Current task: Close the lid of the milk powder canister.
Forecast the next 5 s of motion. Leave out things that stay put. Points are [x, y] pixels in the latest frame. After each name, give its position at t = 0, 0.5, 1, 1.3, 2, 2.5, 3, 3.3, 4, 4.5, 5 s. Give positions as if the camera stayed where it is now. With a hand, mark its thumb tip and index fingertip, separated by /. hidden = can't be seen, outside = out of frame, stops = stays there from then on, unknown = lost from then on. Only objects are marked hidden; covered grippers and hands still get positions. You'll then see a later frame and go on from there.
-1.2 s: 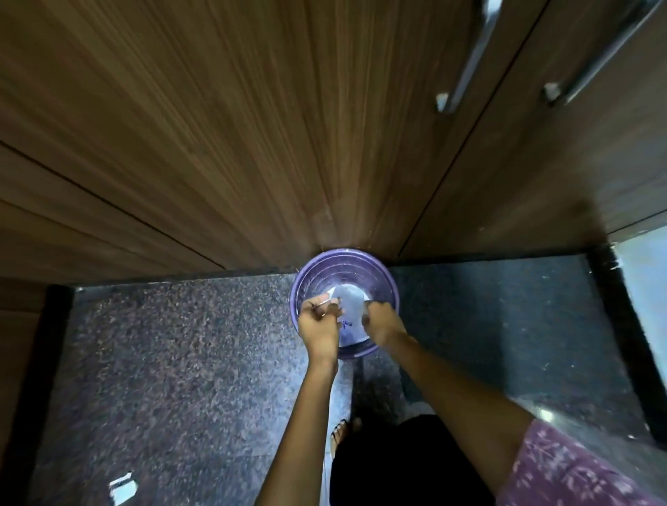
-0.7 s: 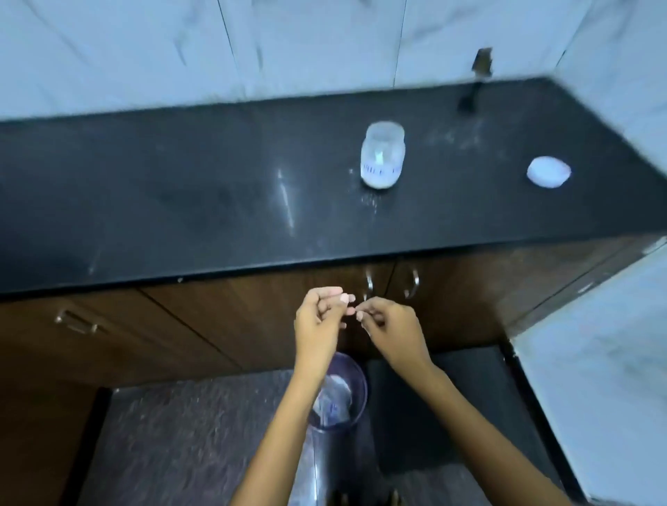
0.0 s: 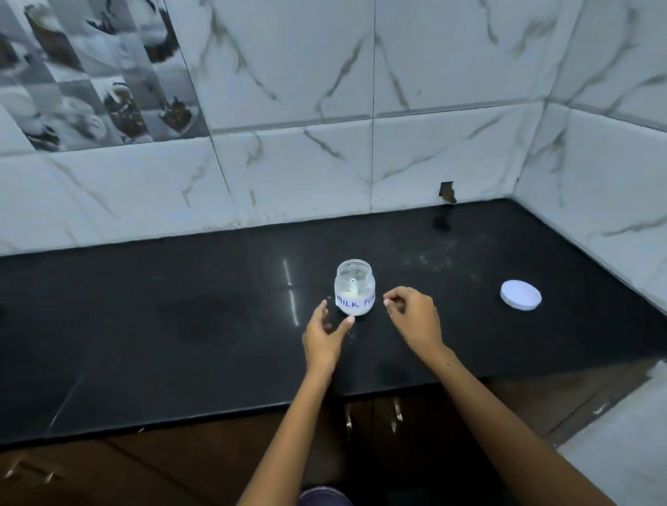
clear milk powder canister: [354, 289] [373, 276] [423, 261] [423, 261] [422, 264] [422, 267] [421, 267] [422, 266] [422, 266] [420, 264] [404, 252]
round white canister lid: [520, 295] [520, 295] [520, 295] [509, 284] [425, 234] [421, 249] [419, 249] [422, 248] [421, 248] [419, 246] [402, 234]
left hand: [352, 319]/[326, 302] [389, 274]/[362, 265] [439, 263]/[414, 249] [438, 263]/[413, 249] [437, 265]/[411, 250] [439, 263]/[410, 249] [440, 264]/[411, 251] [437, 265]/[408, 252] [438, 265]/[410, 252] [434, 264]/[407, 255] [419, 249]/[393, 243]
right hand: [389, 302]/[385, 299] [388, 264]/[384, 269] [485, 277]/[489, 276] [499, 287]/[493, 282] [441, 230]/[438, 224] [417, 247]/[415, 235] [408, 256]/[410, 241] [417, 252]/[425, 243] [408, 255]/[418, 239] [411, 256]/[413, 237] [399, 247]/[396, 226]

